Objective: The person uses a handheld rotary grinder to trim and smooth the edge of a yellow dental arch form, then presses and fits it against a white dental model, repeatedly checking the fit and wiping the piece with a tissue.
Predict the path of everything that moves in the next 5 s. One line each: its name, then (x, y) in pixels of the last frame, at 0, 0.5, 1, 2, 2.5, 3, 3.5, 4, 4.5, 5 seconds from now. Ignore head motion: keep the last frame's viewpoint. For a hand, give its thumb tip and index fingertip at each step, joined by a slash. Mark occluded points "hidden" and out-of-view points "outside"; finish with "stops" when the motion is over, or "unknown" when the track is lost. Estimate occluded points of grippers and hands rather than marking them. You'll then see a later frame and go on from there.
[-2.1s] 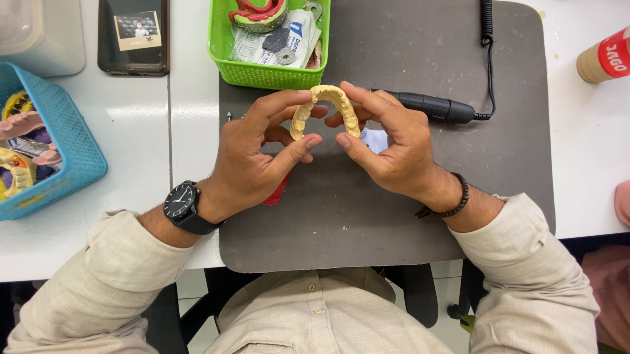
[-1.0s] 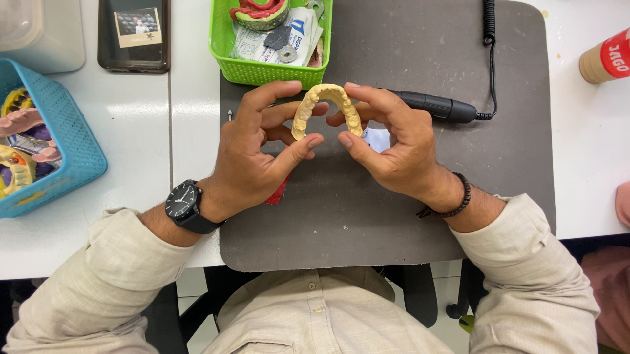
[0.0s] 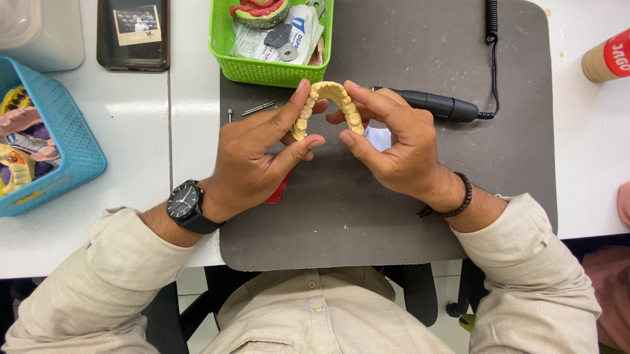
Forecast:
yellow dental arch cast: (329, 89) (326, 92) (331, 113) (333, 112) (332, 112) (332, 114) (334, 122) (324, 124) (314, 131) (318, 131)
left hand: (319, 146)/(309, 82) (315, 137)/(297, 69) (309, 128)/(320, 89) (308, 129)/(313, 96) (307, 129)/(314, 96) (308, 130)/(315, 97) (309, 132)/(316, 99) (311, 133)/(312, 107) (312, 137)/(311, 115) (315, 139)/(312, 114)
right hand: (343, 132)/(348, 84) (341, 138)/(351, 89) (336, 137)/(331, 101) (335, 135)/(330, 101) (334, 135)/(329, 101) (334, 137)/(327, 102) (333, 142)/(325, 114) (326, 150)/(318, 111) (323, 158)/(319, 125) (325, 155)/(326, 110)

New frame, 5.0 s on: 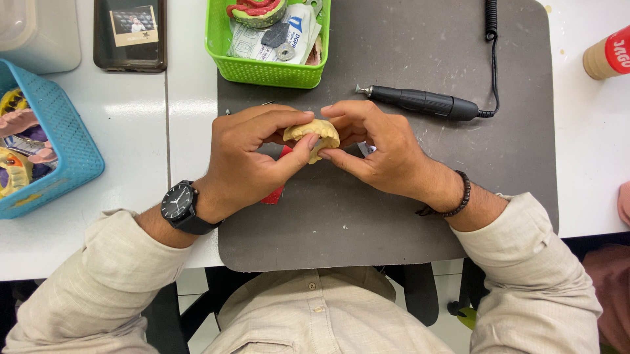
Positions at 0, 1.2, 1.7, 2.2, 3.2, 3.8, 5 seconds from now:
yellow dental arch cast: (317, 131) (322, 123) (325, 118) (322, 106) (323, 122) stops
left hand: (314, 139)/(311, 113) (312, 138)/(313, 106) (310, 133)/(310, 104) (306, 129)/(300, 100) (330, 171)/(309, 139) stops
right hand: (325, 154)/(326, 110) (329, 146)/(333, 99) (335, 138)/(338, 97) (343, 145)/(344, 86) (350, 120)/(340, 108) stops

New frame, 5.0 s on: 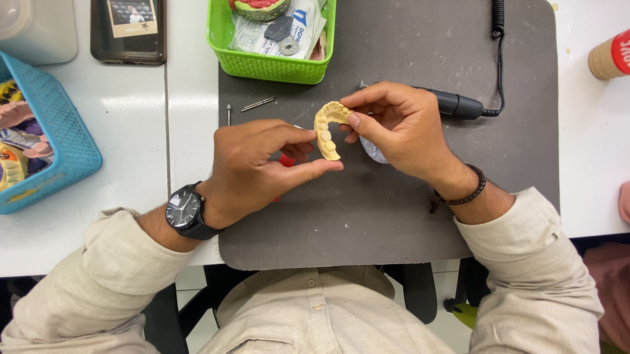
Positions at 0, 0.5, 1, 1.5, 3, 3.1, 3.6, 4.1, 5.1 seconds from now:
yellow dental arch cast: (327, 116) (328, 108) (331, 110) (328, 120) (323, 131) (323, 134) (324, 141) (320, 133) (330, 119)
left hand: (332, 170)/(313, 135) (325, 157)/(313, 124) (300, 134)/(308, 101) (299, 133)/(311, 103) (317, 144)/(311, 121) (317, 145)/(312, 123) (313, 151)/(309, 131) (316, 142)/(309, 118) (319, 137)/(316, 99)
right hand: (352, 116)/(345, 103) (353, 113)/(350, 99) (345, 133)/(346, 94) (337, 145)/(329, 112) (337, 138)/(354, 135) (337, 138)/(353, 139) (337, 142)/(354, 146) (328, 151)/(347, 145) (338, 141)/(351, 128)

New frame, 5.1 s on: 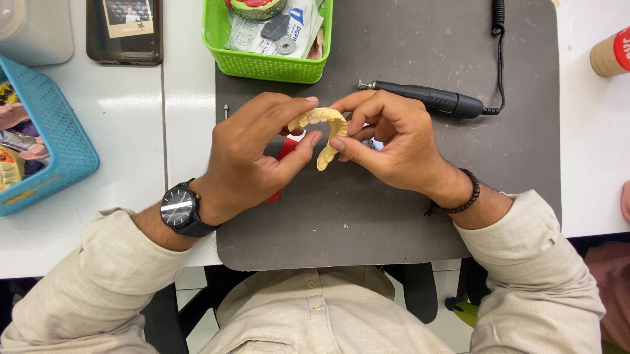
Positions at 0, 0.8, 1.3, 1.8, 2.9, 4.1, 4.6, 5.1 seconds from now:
left hand: (318, 137)/(315, 98) (317, 138)/(312, 110) (314, 134)/(310, 115) (314, 127)/(312, 107) (326, 164)/(324, 105) (302, 123)/(308, 103) (299, 120)/(305, 98) (299, 118)/(307, 97)
right hand: (337, 140)/(350, 128) (334, 143)/(350, 133) (336, 141)/(350, 132) (331, 143)/(344, 136) (351, 115)/(357, 102) (335, 117)/(330, 101) (342, 104)/(341, 87) (342, 105)/(342, 90)

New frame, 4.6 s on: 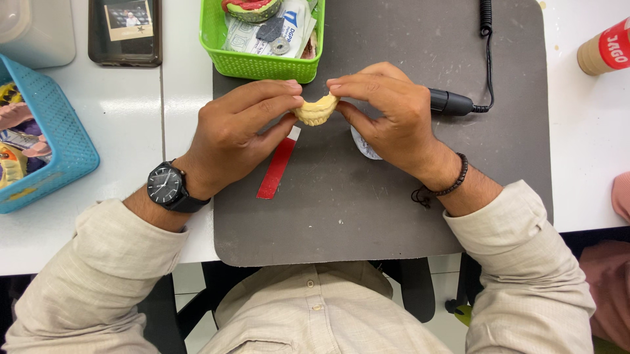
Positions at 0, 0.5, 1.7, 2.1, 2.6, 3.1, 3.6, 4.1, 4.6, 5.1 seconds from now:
yellow dental arch cast: (316, 112) (316, 113) (313, 109) (312, 111) (311, 105) (301, 89) (299, 89) (313, 106) (314, 109) (319, 111)
bluish-white dental model: (365, 145) (365, 145) (365, 145) (365, 145) (365, 145) (359, 145) (356, 117) (328, 112) (327, 110) (332, 99)
left hand: (295, 119)/(300, 97) (295, 118)/(302, 97) (309, 127)/(313, 101) (308, 126)/(320, 97) (294, 104)/(315, 89) (287, 95)/(304, 70) (289, 98)/(301, 80) (308, 117)/(316, 93) (307, 118)/(317, 93) (304, 121)/(309, 85)
right hand: (337, 104)/(335, 87) (337, 105)/(336, 90) (316, 153)/(325, 92) (319, 151)/(330, 97) (371, 176)/(361, 99) (373, 154)/(349, 129) (352, 136)/(363, 93) (344, 138)/(344, 88) (340, 138)/(338, 87) (345, 129)/(344, 62)

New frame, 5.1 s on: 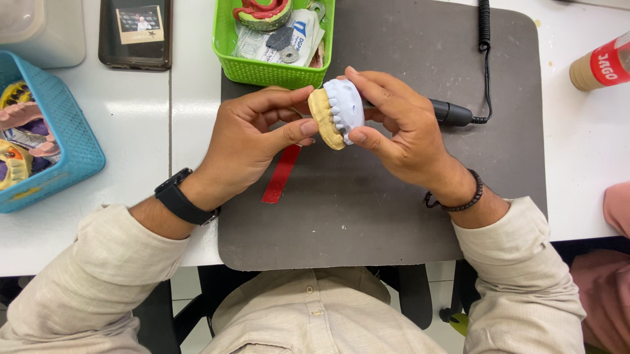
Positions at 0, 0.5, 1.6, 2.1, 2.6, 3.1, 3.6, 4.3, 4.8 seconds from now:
yellow dental arch cast: (323, 118) (322, 109) (326, 123) (328, 122) (319, 119) (344, 145) (345, 140) (336, 118) (342, 117)
bluish-white dental model: (345, 106) (345, 104) (349, 115) (348, 116) (343, 109) (331, 120) (335, 123) (316, 104) (322, 99)
left hand: (308, 127)/(313, 92) (316, 135)/(314, 79) (327, 161)/(323, 99) (323, 152)/(319, 92) (320, 152)/(312, 91) (340, 176)/(336, 140) (330, 146)/(337, 114) (306, 121)/(316, 95) (314, 137)/(319, 81)
right hand: (349, 136)/(349, 71) (348, 138)/(349, 75) (354, 156)/(350, 86) (355, 158)/(368, 97) (352, 154)/(358, 98) (332, 162)/(366, 120) (331, 150)/(345, 100) (326, 159)/(353, 101) (335, 159)/(351, 118)

